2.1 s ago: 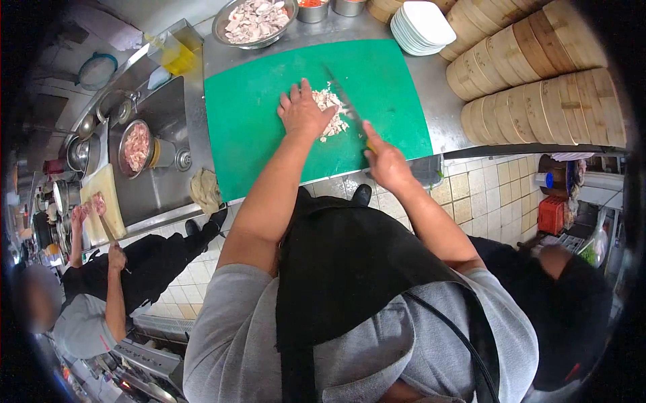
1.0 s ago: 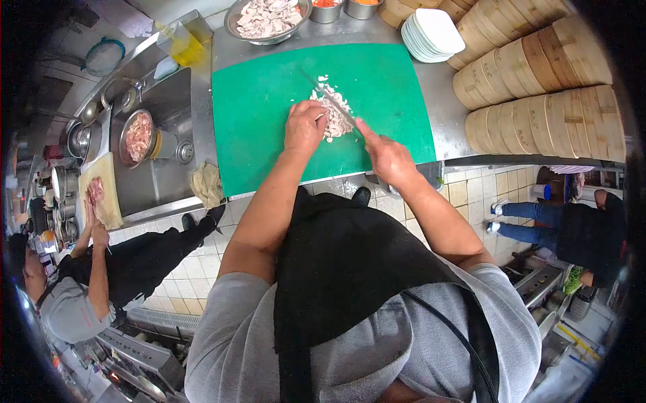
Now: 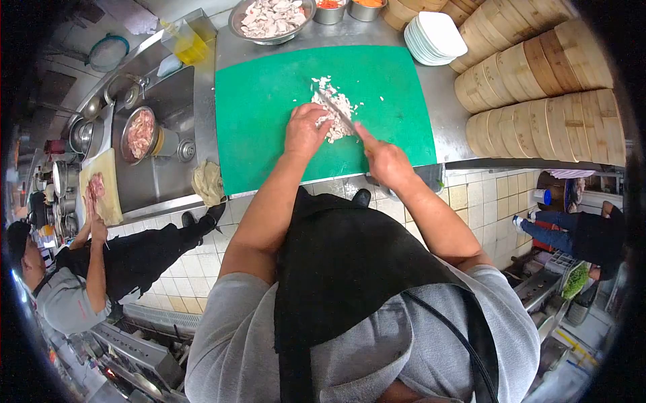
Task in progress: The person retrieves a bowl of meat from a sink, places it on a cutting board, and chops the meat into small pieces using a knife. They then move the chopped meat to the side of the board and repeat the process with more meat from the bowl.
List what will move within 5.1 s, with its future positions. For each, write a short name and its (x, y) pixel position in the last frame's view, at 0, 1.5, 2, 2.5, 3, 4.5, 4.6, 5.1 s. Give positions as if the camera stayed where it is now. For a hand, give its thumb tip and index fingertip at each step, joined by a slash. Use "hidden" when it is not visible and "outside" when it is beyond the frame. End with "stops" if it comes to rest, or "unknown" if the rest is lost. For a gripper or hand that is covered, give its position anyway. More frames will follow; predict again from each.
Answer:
yellow-handled chef's knife: (342, 117) (339, 109) (344, 110) (338, 120) (331, 121) (325, 109) (327, 125) (322, 113)
left hand: (330, 122)/(326, 114) (322, 127)/(320, 119) (323, 130)/(320, 122) (322, 129)/(318, 122) (322, 131)/(320, 124) (319, 130)/(316, 124) stops
right hand: (368, 153)/(358, 123) (369, 150)/(359, 119) (372, 150)/(364, 119) (367, 156)/(355, 127) (363, 157)/(351, 130) (360, 153)/(348, 121) (361, 161)/(346, 133) (357, 158)/(346, 126)

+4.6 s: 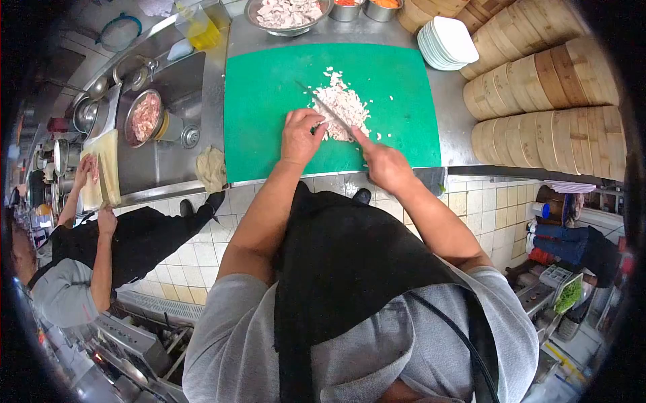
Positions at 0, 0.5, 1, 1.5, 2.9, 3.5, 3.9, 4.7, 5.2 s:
yellow-handled chef's knife: (336, 119) (333, 106) (331, 112) (328, 116) (321, 135) (374, 124) (417, 133) (405, 117) (391, 134)
left hand: (324, 126)/(321, 121) (324, 125)/(321, 121) (319, 129)/(318, 122) (320, 132)/(316, 126) (300, 152)/(295, 147) (315, 167)/(284, 119) (373, 164)/(353, 104) (382, 154)/(369, 107) (354, 97)/(331, 63)
right hand: (367, 158)/(354, 129) (363, 154)/(355, 121) (362, 159)/(353, 126) (363, 162)/(351, 129) (361, 170)/(345, 142) (393, 167)/(391, 134) (424, 178)/(428, 147) (406, 160)/(416, 130) (389, 164)/(400, 140)

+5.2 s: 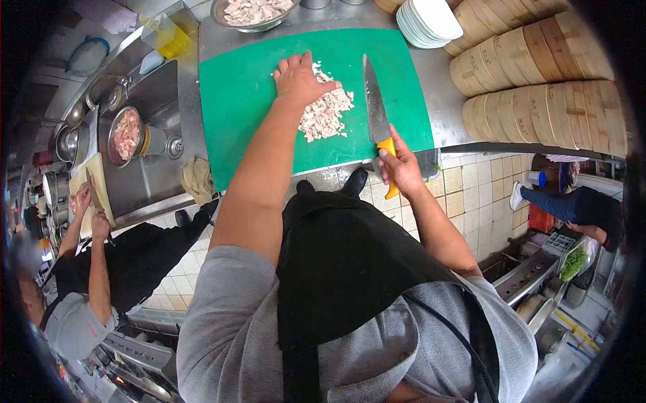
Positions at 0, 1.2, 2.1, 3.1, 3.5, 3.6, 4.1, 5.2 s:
yellow-handled chef's knife: (378, 121) (315, 116) (315, 119) (320, 120) (319, 118) (315, 125) (307, 118) (291, 138)
left hand: (336, 86)/(308, 53) (303, 120)/(302, 112) (295, 128)/(292, 118) (296, 119)/(293, 112) (295, 123)/(291, 115) (295, 126)/(290, 119) (289, 132)/(284, 126) (268, 143)/(265, 139)
right hand: (380, 152)/(389, 126) (348, 153)/(336, 121) (349, 157)/(334, 126) (354, 156)/(342, 122) (355, 161)/(341, 128) (350, 162)/(336, 130) (348, 164)/(331, 133) (340, 174)/(318, 149)

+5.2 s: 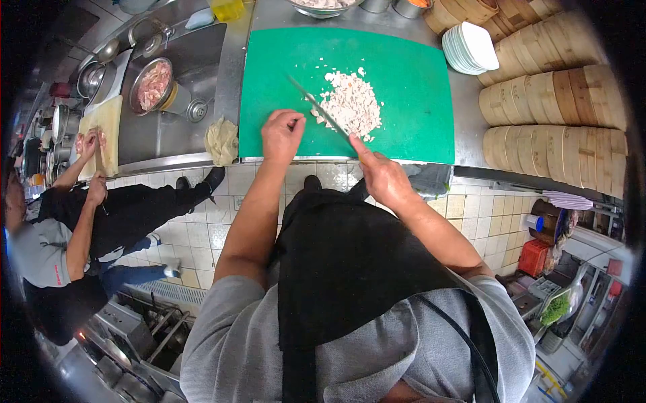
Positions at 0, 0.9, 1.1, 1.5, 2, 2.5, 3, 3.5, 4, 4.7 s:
yellow-handled chef's knife: (330, 120) (338, 118) (335, 123) (332, 124) (376, 107) (408, 135) (370, 105) (370, 92) (376, 95) (386, 87)
left hand: (304, 121)/(302, 116) (290, 119)/(288, 117) (291, 118)/(289, 115) (277, 117)/(275, 114) (332, 145)/(301, 94) (374, 114)/(362, 74) (352, 95)/(353, 82) (350, 100)/(349, 92) (348, 96)/(345, 88) (356, 87)/(353, 79)
right hand: (368, 166)/(354, 136) (370, 160)/(358, 129) (371, 162)/(357, 131) (367, 168)/(357, 136) (392, 151)/(392, 117) (405, 168)/(418, 143) (385, 150)/(386, 116) (387, 143)/(385, 108) (392, 143)/(389, 109) (396, 138)/(399, 105)

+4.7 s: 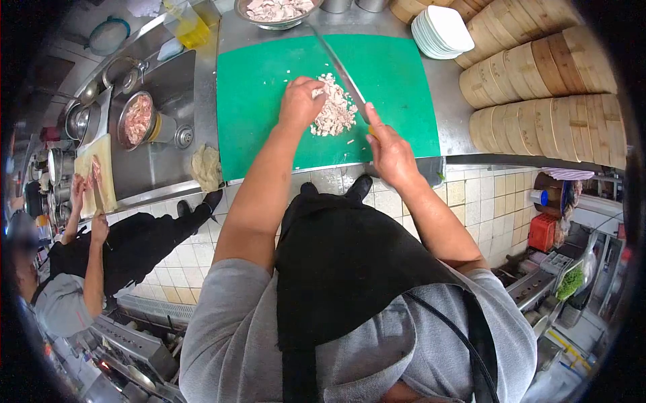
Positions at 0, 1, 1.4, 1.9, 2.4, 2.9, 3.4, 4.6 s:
yellow-handled chef's knife: (353, 91) (347, 98) (340, 109) (357, 103) (345, 107) (339, 112) (332, 120) (317, 120)
left hand: (326, 95)/(322, 86) (317, 110)/(314, 101) (314, 113)/(313, 106) (314, 114)/(313, 106) (318, 116)/(314, 107) (316, 117)/(314, 107) (316, 119)/(312, 108) (303, 128)/(301, 121)
right hand: (372, 140)/(369, 107) (374, 141)/(363, 109) (368, 146)/(358, 115) (380, 142)/(372, 109) (373, 146)/(363, 114) (368, 149)/(359, 118) (361, 154)/(350, 123) (351, 163)/(336, 133)

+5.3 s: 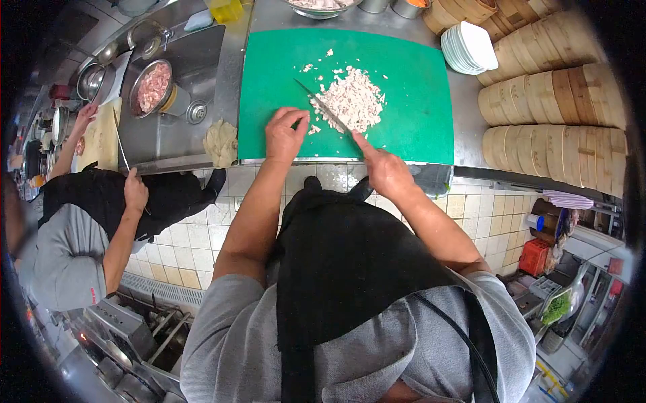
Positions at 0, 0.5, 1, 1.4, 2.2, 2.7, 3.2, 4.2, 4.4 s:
yellow-handled chef's knife: (334, 118) (333, 120) (351, 119) (411, 105) (368, 92) (432, 128) (397, 136) (368, 91) (362, 103)
left hand: (306, 119)/(306, 112) (293, 115)/(291, 111) (260, 112)/(251, 103) (346, 154)/(308, 96) (330, 113)/(290, 67) (360, 146)/(371, 87) (370, 109)/(352, 74) (341, 100)/(341, 92) (342, 100)/(340, 92)
right hand: (372, 160)/(358, 129) (368, 161)/(357, 131) (380, 152)/(369, 122) (420, 146)/(421, 115) (404, 124)/(387, 102) (435, 170)/(443, 144) (393, 168)/(406, 146) (386, 141)/(384, 107) (384, 145)/(378, 113)

